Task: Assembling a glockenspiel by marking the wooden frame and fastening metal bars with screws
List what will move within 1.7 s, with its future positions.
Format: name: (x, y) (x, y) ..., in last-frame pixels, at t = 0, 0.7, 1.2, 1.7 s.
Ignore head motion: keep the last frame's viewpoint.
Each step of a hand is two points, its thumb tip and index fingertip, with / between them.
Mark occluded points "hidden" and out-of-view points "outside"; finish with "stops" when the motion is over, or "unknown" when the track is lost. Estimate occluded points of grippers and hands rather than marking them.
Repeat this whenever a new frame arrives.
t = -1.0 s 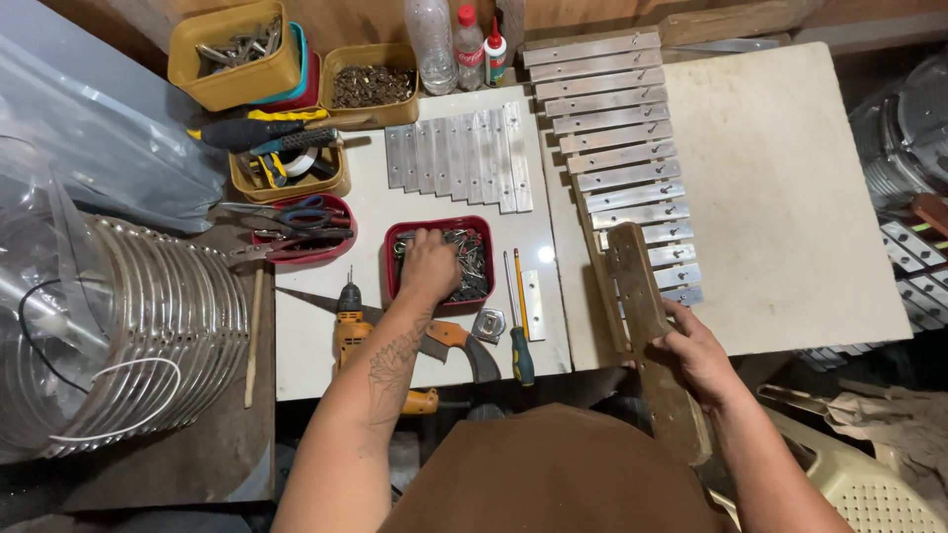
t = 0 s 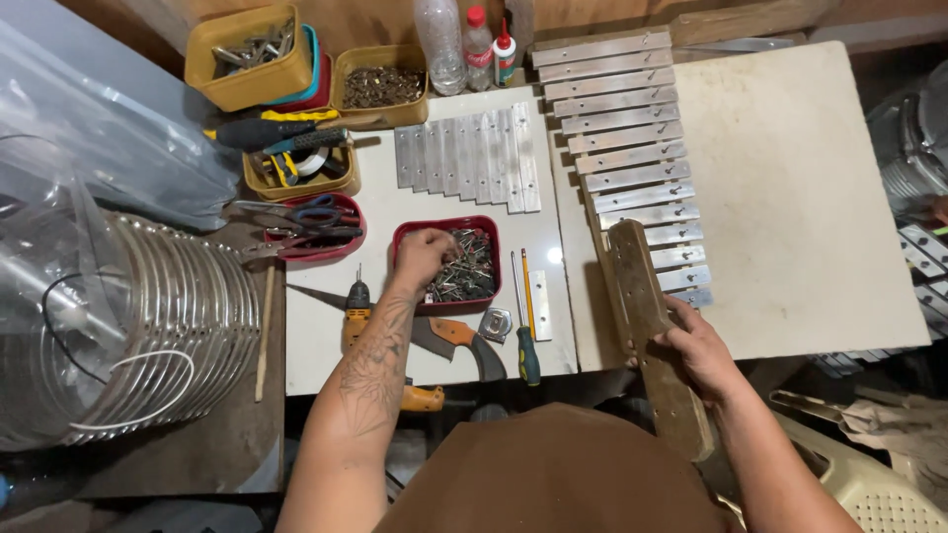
left hand: (454, 244)/(455, 240) (456, 250)/(449, 214) (470, 272)/(456, 210) (467, 269)/(461, 208)

